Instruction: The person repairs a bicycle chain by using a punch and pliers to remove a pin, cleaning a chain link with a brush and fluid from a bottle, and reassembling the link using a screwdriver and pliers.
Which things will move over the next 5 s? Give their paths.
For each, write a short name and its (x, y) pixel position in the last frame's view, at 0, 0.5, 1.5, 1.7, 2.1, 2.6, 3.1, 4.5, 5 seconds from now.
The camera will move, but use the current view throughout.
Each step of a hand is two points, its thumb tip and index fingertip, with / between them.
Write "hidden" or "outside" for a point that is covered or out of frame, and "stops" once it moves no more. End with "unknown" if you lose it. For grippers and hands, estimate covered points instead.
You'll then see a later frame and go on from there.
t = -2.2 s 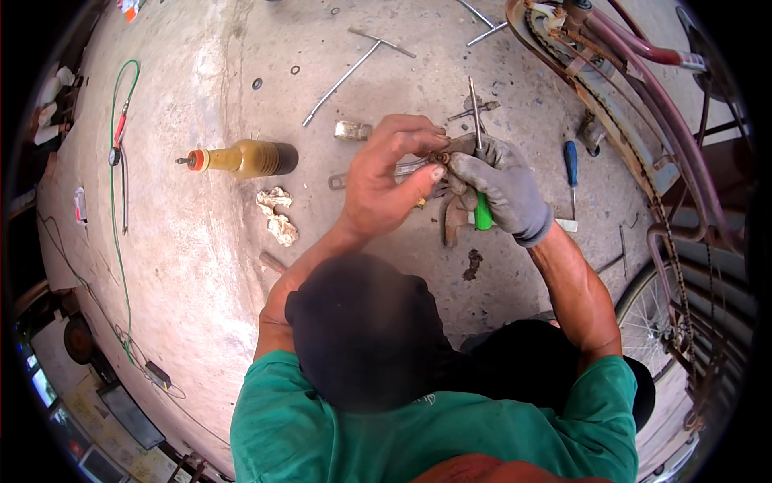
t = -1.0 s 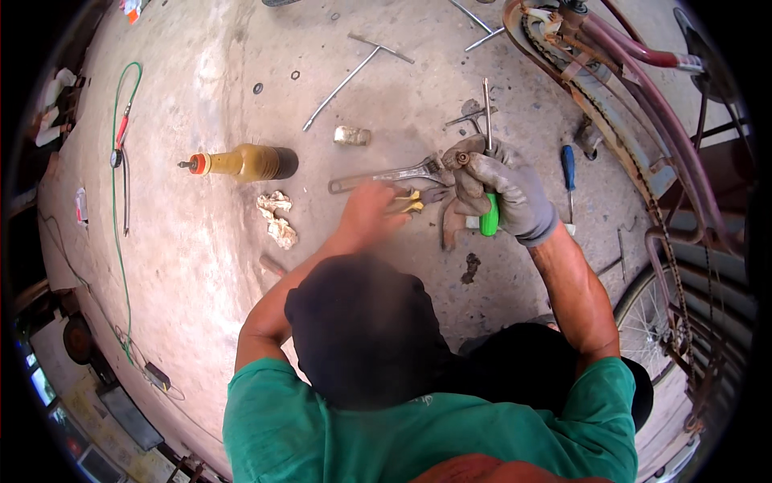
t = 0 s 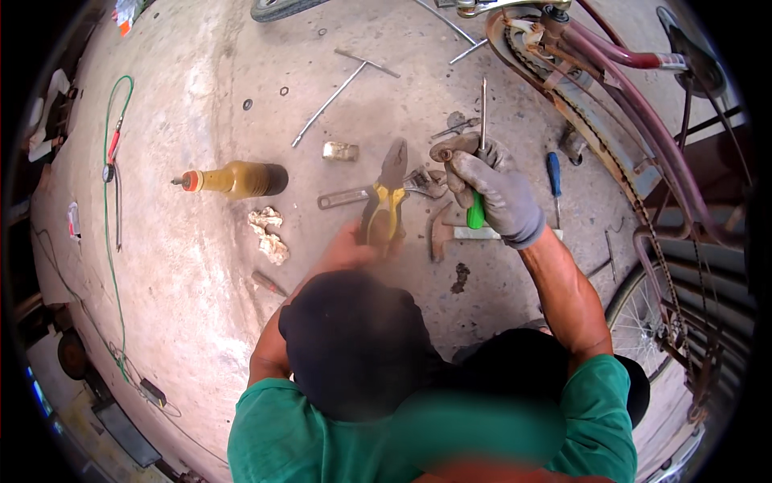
green-handled screwdriver: (481, 155) (485, 140) (472, 144) (481, 146) (512, 217) (511, 196) (506, 198) (515, 191) (511, 199)
yellow-handled pliers: (388, 197) (412, 169) (425, 175) (410, 170) (397, 180) (423, 195) (435, 201) (438, 196) (444, 196)
small rusty metal bracket: (452, 147) (456, 126) (458, 134) (457, 136) (509, 226) hidden hidden hidden hidden
small rusty bolt with nut: (445, 155) (441, 133) (441, 132) (427, 136) (399, 143) (422, 159) (438, 164) (453, 163) (458, 164)
left hand: (383, 241)/(387, 234) (420, 213)/(422, 179) (428, 218)/(425, 196) (419, 217)/(419, 193) (395, 217)/(420, 182) (410, 238)/(439, 201) (421, 247)/(444, 210) (429, 238)/(436, 207) (434, 236)/(440, 206)
right hand: (451, 158)/(435, 154) (456, 143)/(450, 137) (446, 149)/(455, 140) (454, 156)/(454, 147) (528, 249)/(503, 201) (538, 225)/(520, 188) (534, 223)/(514, 189) (530, 211)/(530, 195) (522, 209)/(517, 208)

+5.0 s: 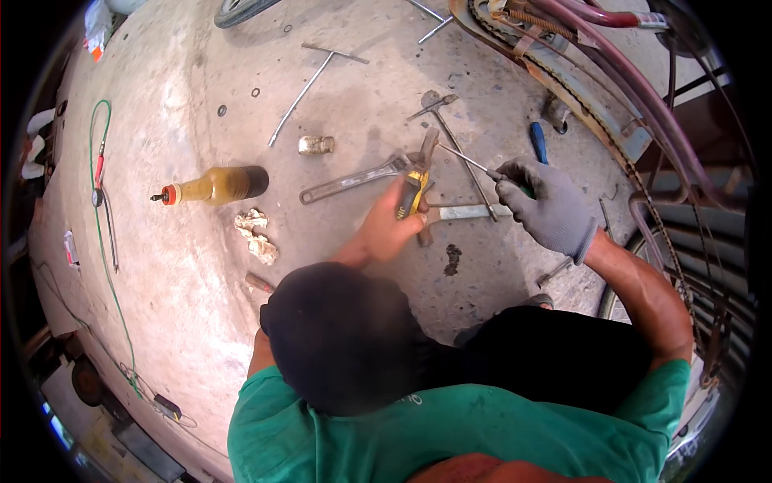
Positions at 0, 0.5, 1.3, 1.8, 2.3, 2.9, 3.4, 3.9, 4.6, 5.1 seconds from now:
green-handled screwdriver: (493, 174) (492, 186) (494, 182) (492, 170) (497, 197) (493, 179) (500, 195) (494, 202) (500, 188) (501, 184)
yellow-handled pliers: (417, 178) (420, 182) (422, 184) (423, 175) (429, 189) (423, 181) (430, 188) (423, 187) (428, 188) (432, 194)
small rusty metal bracket: hidden (485, 192) (485, 186) (487, 199) (489, 210) (502, 206) (496, 211) (483, 223) (489, 190) hidden
small rusty bolt with nut: (437, 144) (440, 152) (442, 151) (440, 144) (450, 162) (443, 150) (451, 159) (442, 155) (444, 151) (452, 159)
left hand: (418, 220)/(423, 189) (419, 226)/(426, 194) (422, 227)/(426, 193) (424, 219)/(427, 189) (424, 232)/(430, 199) (426, 222)/(426, 188) (423, 232)/(430, 197) (421, 227)/(429, 194) (430, 226)/(437, 194) (432, 233)/(441, 209)
right hand: (505, 184)/(501, 183) (505, 187)/(487, 196) (504, 186)/(486, 195) (505, 183)/(501, 172) (501, 194)/(490, 224) (504, 191)/(496, 185) (502, 192)/(497, 221) (506, 191)/(478, 229) (514, 174)/(486, 192) (511, 192)/(500, 171)

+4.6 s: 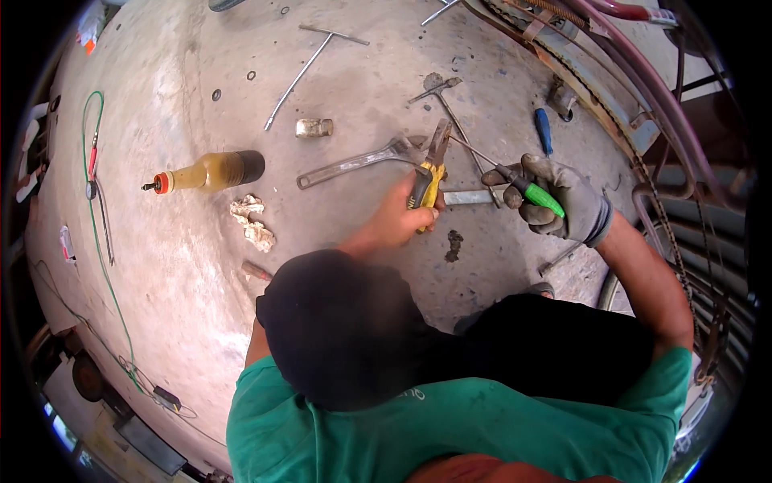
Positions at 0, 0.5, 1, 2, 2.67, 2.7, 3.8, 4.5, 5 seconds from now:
green-handled screwdriver: (507, 174) (507, 170) (506, 162) (496, 167) (491, 176) (490, 174) (499, 163) (507, 172) (508, 170)
yellow-handled pliers: (431, 173) (435, 178) (431, 179) (424, 181) (424, 179) (421, 178) (425, 177) (433, 180) (377, 171)
left hand: (432, 212)/(440, 179) (434, 219)/(444, 194) (433, 219)/(441, 189) (428, 216)/(436, 194) (427, 212)/(435, 193) (425, 212)/(434, 193) (429, 213)/(434, 192) (434, 216)/(445, 197) (378, 197)/(362, 164)
right hand: (521, 160)/(491, 178) (517, 179)/(505, 157) (518, 172)/(511, 152) (507, 177)/(509, 168) (499, 185)/(502, 189) (496, 188)/(497, 194) (512, 175)/(518, 167) (512, 187)/(512, 177) (510, 186)/(510, 180)

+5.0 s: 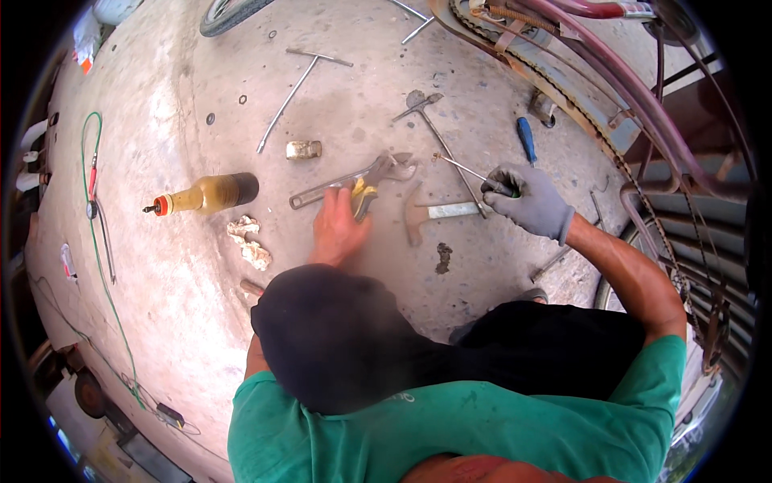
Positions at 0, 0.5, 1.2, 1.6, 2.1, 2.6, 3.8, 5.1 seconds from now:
green-handled screwdriver: (489, 181) (489, 183) (487, 186) (519, 190) (564, 208) (571, 211) (577, 199) (578, 147)
yellow-handled pliers: (364, 190) (377, 193) (381, 201) (388, 212) stops
small rusty metal bracket: hidden hidden hidden (512, 195) (554, 208) (561, 210) (572, 181) hidden
small rusty bolt with nut: (438, 156) (438, 155) (435, 159) (469, 163) (539, 167) hidden hidden hidden
left hand: (367, 214)/(350, 183) (375, 217)/(361, 185) (369, 212)/(365, 201) (374, 219)/(375, 211) (505, 164)/(519, 147) (589, 180)/(593, 172) (591, 161)/(603, 148) (583, 143)/(599, 124)
right hand: (491, 197)/(491, 191) (490, 199)/(490, 195) (489, 200)/(490, 195) (522, 206)/(517, 199) (559, 222)/(549, 212) (567, 225)/(552, 210) (577, 179)/(564, 171) (587, 131)/(582, 113)

